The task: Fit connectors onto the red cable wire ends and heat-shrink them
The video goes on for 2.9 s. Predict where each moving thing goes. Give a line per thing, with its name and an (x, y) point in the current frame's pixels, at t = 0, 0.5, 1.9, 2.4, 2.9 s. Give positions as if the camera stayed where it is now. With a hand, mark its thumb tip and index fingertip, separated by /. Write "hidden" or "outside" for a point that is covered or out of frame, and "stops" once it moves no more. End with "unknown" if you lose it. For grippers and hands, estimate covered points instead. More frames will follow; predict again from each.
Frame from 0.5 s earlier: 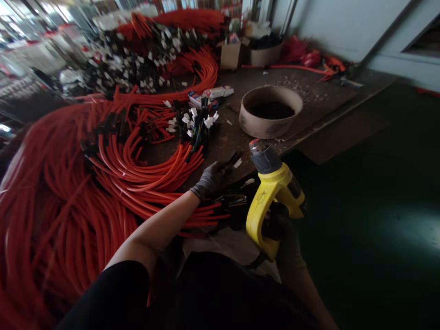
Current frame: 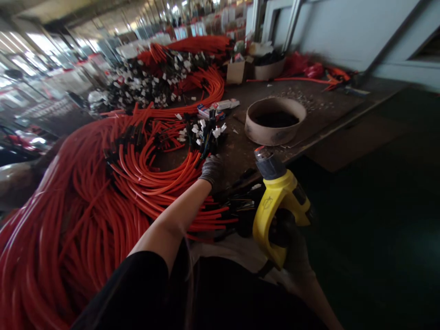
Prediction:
yellow heat gun: (280, 194) (278, 196) (271, 189) (274, 194) (256, 191)
red cable with connectors: (212, 154) (229, 158) (231, 194) hidden hidden
red cable with connectors: hidden hidden hidden (196, 154) (209, 158)
left hand: (226, 172)/(224, 165) (239, 156)/(236, 160) (244, 201)/(240, 186) (203, 162)/(205, 157) (214, 163)/(212, 161)
right hand: (281, 221)/(279, 215) (277, 224)/(275, 218) (269, 215)/(271, 211) (275, 218)/(273, 216) (257, 218)/(255, 215)

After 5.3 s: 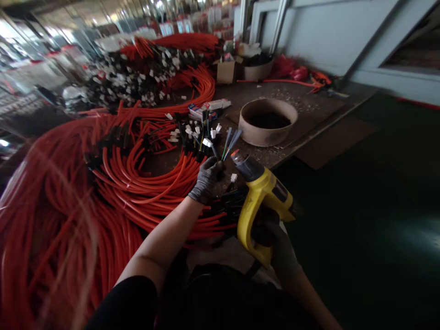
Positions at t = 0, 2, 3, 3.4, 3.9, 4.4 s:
right hand: (264, 219)/(262, 214) (271, 221)/(267, 216) stops

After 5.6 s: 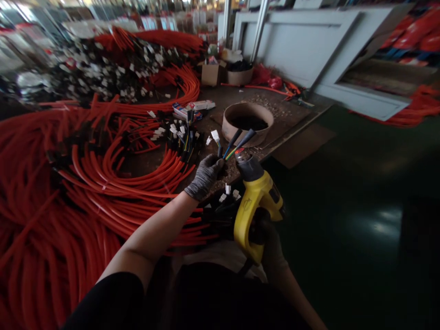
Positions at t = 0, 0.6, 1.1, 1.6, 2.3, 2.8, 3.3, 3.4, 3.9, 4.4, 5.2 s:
yellow heat gun: (260, 193) (258, 191) (257, 191) (255, 192) (251, 193) (250, 190) (252, 187) (249, 187) (244, 188) (247, 189) (243, 189)
red cable with connectors: hidden hidden hidden hidden hidden hidden hidden hidden (183, 152) (184, 154) (202, 165)
left hand: (230, 159)/(222, 163) (224, 166)/(220, 165) unknown
right hand: (259, 220)/(257, 215) (257, 220)/(256, 214) (257, 219)/(254, 209) (257, 218)/(254, 214) (254, 219)/(254, 213) (253, 218)/(252, 211) (252, 215)/(253, 210) (253, 216)/(253, 211) (249, 214)/(246, 211) (249, 215)/(247, 212) (244, 215)/(244, 209)

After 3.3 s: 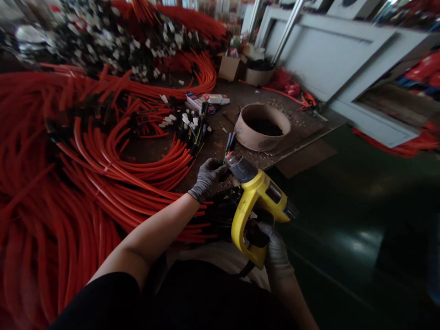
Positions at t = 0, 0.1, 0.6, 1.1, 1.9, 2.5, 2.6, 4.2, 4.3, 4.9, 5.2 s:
yellow heat gun: (261, 192) (258, 192) (253, 193) (255, 194) (251, 193) (250, 193) (248, 190) (268, 174) (259, 178) (256, 197) (253, 190)
red cable with connectors: (223, 165) (226, 175) hidden hidden hidden hidden hidden hidden hidden hidden hidden
red cable with connectors: hidden hidden (194, 145) (197, 147) (213, 162) (210, 153) (207, 157) (216, 172) (219, 184) hidden hidden
left hand: (231, 167)/(225, 168) (241, 184)/(233, 181) (197, 158)/(199, 154) (203, 146)/(198, 145) (219, 168)/(217, 169) (218, 154)/(213, 157) (215, 158)/(207, 157) (217, 180)/(219, 175) (218, 189)/(219, 184) (202, 159)/(203, 153) (216, 154)/(211, 147)
right hand: (258, 222)/(258, 216) (259, 222)/(258, 217) (255, 220)/(251, 215) (253, 220)/(250, 216) (250, 220)/(249, 214) (251, 220)/(246, 218) (248, 220)/(244, 215) (264, 203)/(260, 198) (261, 205)/(258, 199) (254, 220)/(249, 216) (249, 217)/(245, 216)

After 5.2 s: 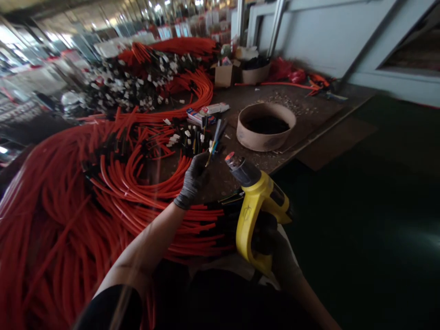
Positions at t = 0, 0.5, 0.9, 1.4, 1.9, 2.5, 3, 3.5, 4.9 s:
red cable with connectors: (208, 161) (209, 171) (211, 172) (229, 196) hidden hidden hidden hidden hidden
red cable with connectors: hidden hidden hidden hidden (214, 167) (206, 171) (227, 198) hidden hidden
left hand: (215, 167)/(210, 161) (213, 170)/(209, 172) (214, 172)/(209, 172) (232, 195)/(235, 189) (218, 174)/(218, 171) (214, 172)/(208, 173) (228, 202)/(227, 195) (223, 166)/(218, 167) (211, 175)/(212, 172)
right hand: (261, 227)/(258, 225) (258, 226)/(256, 222) (256, 223)/(255, 219) (262, 227)/(261, 221) (263, 230)/(260, 224) (255, 225)/(254, 220) (260, 226)/(259, 221) (264, 227)/(261, 221) (260, 220)/(258, 214)

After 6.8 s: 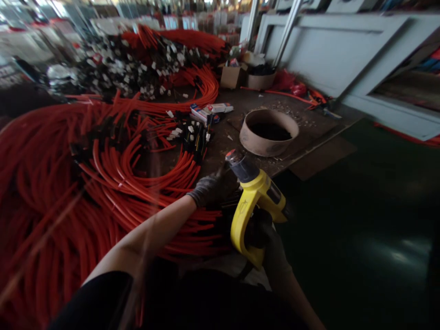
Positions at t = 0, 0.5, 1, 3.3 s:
yellow heat gun: (258, 193) (261, 195) (264, 197) (274, 196)
red cable with connectors: hidden (200, 158) (221, 159) hidden
right hand: (259, 222)/(257, 218) (261, 219)/(258, 214) (262, 223)/(257, 221) (273, 223)/(267, 220)

